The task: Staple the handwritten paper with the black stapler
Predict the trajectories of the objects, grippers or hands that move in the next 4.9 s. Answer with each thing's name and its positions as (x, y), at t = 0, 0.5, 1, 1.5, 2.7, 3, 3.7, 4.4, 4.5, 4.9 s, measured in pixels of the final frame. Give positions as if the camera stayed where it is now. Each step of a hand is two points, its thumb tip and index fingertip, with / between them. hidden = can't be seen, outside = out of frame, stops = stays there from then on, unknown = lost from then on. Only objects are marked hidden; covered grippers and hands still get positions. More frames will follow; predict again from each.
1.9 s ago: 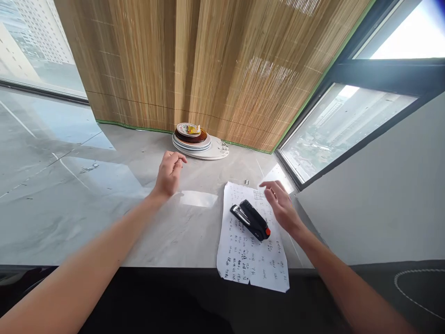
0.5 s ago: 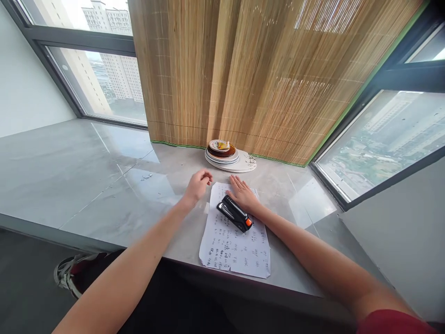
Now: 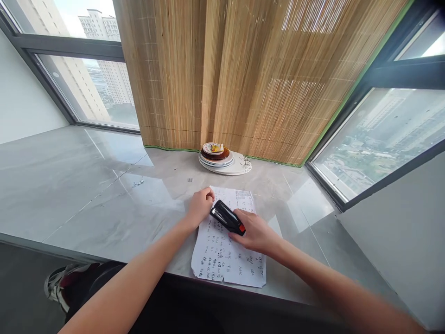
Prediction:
black stapler with orange button: (227, 218) (232, 215) (231, 213) (229, 214) (246, 204) (234, 218) stops
small strip of staples: (190, 180) (190, 180) (190, 180) (190, 180) (190, 180) (190, 180) (190, 180) (197, 182) (198, 182) (204, 184)
left hand: (209, 199)/(214, 202) (209, 199)/(213, 201) (205, 190)/(210, 189) (205, 191)/(210, 189) (202, 187)/(205, 184) (217, 187)/(216, 182) (220, 192)/(225, 193) (191, 185)/(196, 186) (192, 184)/(196, 182) (207, 178)/(205, 178)
right hand: (231, 232)/(235, 224) (238, 220)/(236, 211) (252, 211)/(265, 224) (234, 220)/(232, 209) (247, 210)/(252, 209) (235, 224)/(240, 217) (258, 197)/(259, 193) (271, 186)/(266, 185) (264, 191)/(259, 191) (258, 196)/(251, 196)

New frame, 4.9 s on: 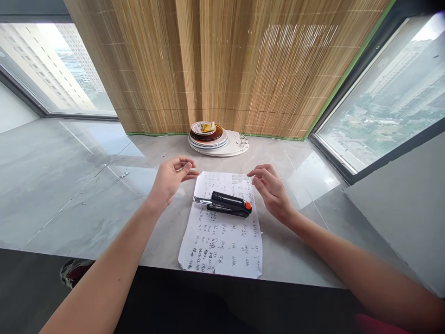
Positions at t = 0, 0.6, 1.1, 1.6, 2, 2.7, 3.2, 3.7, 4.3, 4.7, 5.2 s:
black stapler with orange button: (229, 204) (227, 202) (233, 192) (234, 194) (233, 195) (236, 194) (233, 201) (228, 207) (266, 213) stops
handwritten white paper: (222, 226) (222, 226) (222, 226) (222, 226) (222, 226) (222, 226) (222, 226) (222, 226) (222, 226) (266, 233) (211, 222)
small strip of staples: (192, 170) (198, 176) (204, 185) hidden hidden hidden hidden hidden hidden hidden hidden
left hand: (195, 162)/(193, 163) (208, 182)/(205, 178) (208, 178)/(209, 177) (213, 190)/(213, 192) (214, 193)/(214, 195) (204, 196)/(210, 192) (219, 197)/(217, 199) (195, 182)/(197, 186) (191, 177)/(192, 182) (185, 175)/(187, 180) (178, 164)/(180, 168)
right hand: (255, 178)/(247, 178) (230, 212)/(226, 201) (234, 198)/(235, 194) (235, 197)/(236, 196) (235, 199)/(236, 198) (238, 198)/(237, 195) (235, 209)/(233, 201) (233, 215)/(234, 209) (290, 176)/(281, 181) (259, 185)/(259, 171) (202, 183)/(208, 168)

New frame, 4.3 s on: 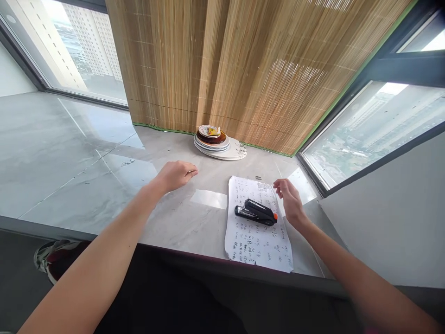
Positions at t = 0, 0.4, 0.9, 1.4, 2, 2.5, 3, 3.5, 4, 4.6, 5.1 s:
black stapler with orange button: (257, 212) (257, 212) (257, 212) (257, 212) (257, 212) (257, 212) (226, 200) (223, 198) stops
handwritten white paper: (257, 226) (257, 228) (209, 215) (183, 212) (197, 215) (225, 216) stops
left hand: (196, 172)/(196, 178) (191, 169)/(191, 175) (187, 159)/(187, 163) (181, 153)/(182, 158) (186, 162)/(186, 167) (201, 196)/(204, 186) (199, 202)/(205, 187) stops
right hand: (281, 182)/(272, 186) (253, 188)/(254, 177) (203, 180)/(209, 168) (185, 174)/(187, 162) (196, 186)/(186, 182) (225, 189)/(216, 186) (230, 211)/(236, 206) (230, 204)/(231, 196) (250, 184)/(250, 193) (244, 193)/(253, 203) (244, 195)/(258, 201)

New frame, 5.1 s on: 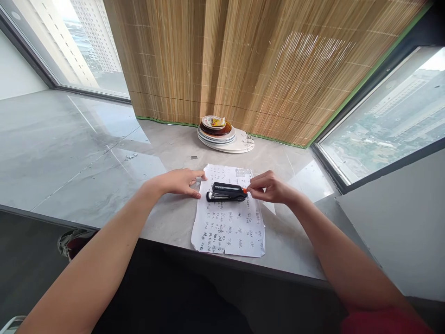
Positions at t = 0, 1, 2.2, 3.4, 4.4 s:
black stapler with orange button: (227, 192) (227, 192) (238, 179) (233, 190) (232, 189)
left hand: (201, 197)/(205, 182) (196, 194)/(206, 183) (224, 185)/(214, 182) (225, 167)/(224, 164) (195, 164)/(198, 158)
right hand: (249, 190)/(265, 197) (249, 192)/(264, 195) (247, 185)/(236, 183) (228, 190)/(233, 178) (260, 167)/(259, 168)

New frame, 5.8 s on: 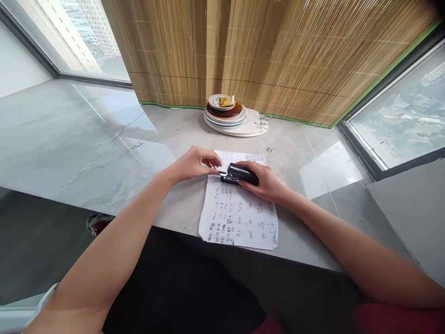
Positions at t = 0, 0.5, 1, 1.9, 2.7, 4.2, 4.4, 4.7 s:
left hand: (221, 173)/(222, 169) (222, 177)/(225, 171) (222, 177)/(226, 171) (212, 175)/(217, 166) (220, 178)/(226, 173) (217, 175)/(220, 168) stops
right hand: (241, 182)/(233, 166) (241, 182)/(236, 172) stops

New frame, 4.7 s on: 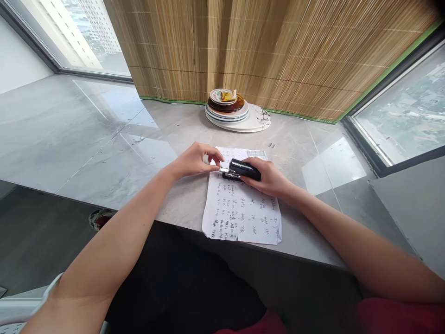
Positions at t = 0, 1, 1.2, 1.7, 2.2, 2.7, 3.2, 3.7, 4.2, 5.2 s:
black stapler with orange button: (242, 171) (243, 170) (243, 171) (243, 171) (243, 171) (241, 172) (257, 173) (248, 175) (267, 163) (261, 161)
handwritten white paper: (242, 198) (242, 198) (242, 198) (242, 198) (242, 198) (240, 200) (250, 202) (241, 204) (210, 202) (223, 206)
left hand: (221, 168)/(224, 164) (228, 171)/(237, 162) (227, 171)/(236, 160) (227, 171)/(235, 162) (228, 171)/(235, 163) (221, 162)/(229, 160) (221, 160)/(227, 154) (229, 167)/(233, 162) (212, 167)/(214, 166) (244, 194)/(254, 178)
right hand: (242, 177)/(239, 169) (243, 177)/(239, 169) (242, 176)/(239, 169) (241, 176)/(239, 170) (241, 177)/(240, 170) (242, 178)/(238, 167) (258, 181)/(264, 177) (249, 181)/(250, 177) (267, 167)/(263, 161) (258, 162)/(247, 153)

